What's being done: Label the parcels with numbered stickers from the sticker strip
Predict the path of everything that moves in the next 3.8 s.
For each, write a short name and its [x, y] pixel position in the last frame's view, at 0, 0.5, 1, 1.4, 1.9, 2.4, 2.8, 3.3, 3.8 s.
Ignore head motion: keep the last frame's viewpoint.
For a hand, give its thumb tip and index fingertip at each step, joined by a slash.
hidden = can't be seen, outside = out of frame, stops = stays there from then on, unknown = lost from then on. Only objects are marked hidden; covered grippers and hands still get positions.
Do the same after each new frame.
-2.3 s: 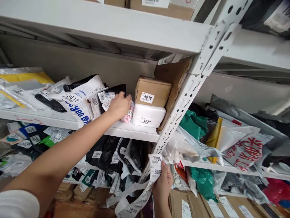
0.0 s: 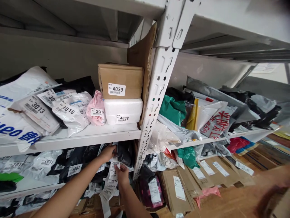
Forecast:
strip of numbered white stickers: [114, 186] [118, 192] [121, 181] [116, 175] [114, 175] [114, 174] [114, 175] [116, 179] [146, 203]
left hand: [115, 153]/[115, 153] [118, 151]/[125, 150] [109, 160]/[117, 162] [117, 157]/[117, 159] [116, 158]/[115, 160] [116, 158]/[115, 160] [116, 158]/[114, 160] [116, 157]/[115, 158] [113, 161]/[119, 160]

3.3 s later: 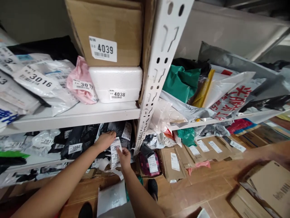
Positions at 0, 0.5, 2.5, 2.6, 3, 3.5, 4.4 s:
strip of numbered white stickers: [115, 157] [144, 176] [126, 170] [125, 169] [122, 165] stops
left hand: [115, 138]/[114, 139] [111, 142]/[118, 141] [123, 157]/[123, 156] stops
right hand: [117, 148]/[119, 155] [149, 164]/[147, 165] [127, 166]/[126, 169] unknown

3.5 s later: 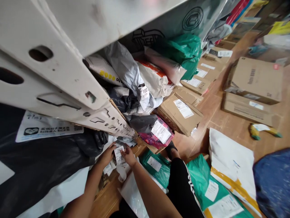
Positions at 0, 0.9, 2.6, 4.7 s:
strip of numbered white stickers: [120, 163] [122, 158] [128, 161] [133, 169]
left hand: [112, 153]/[119, 148] [113, 151]/[116, 150] [117, 149]/[120, 151] [115, 133]/[112, 133]

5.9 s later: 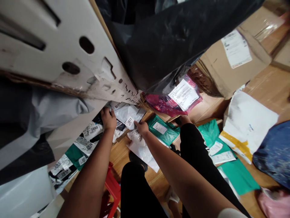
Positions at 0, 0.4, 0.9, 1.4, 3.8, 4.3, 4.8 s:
strip of numbered white stickers: [136, 137] [136, 137] [136, 138] [136, 138] [159, 155] outside outside
left hand: [112, 110]/[113, 111] [112, 111]/[113, 111] [112, 111]/[113, 112] [112, 111]/[113, 112] [151, 148]/[155, 143] unknown
right hand: [134, 121]/[135, 125] [134, 121]/[135, 125] [134, 122]/[137, 127] [134, 122]/[138, 127] [174, 133]/[167, 139] unknown

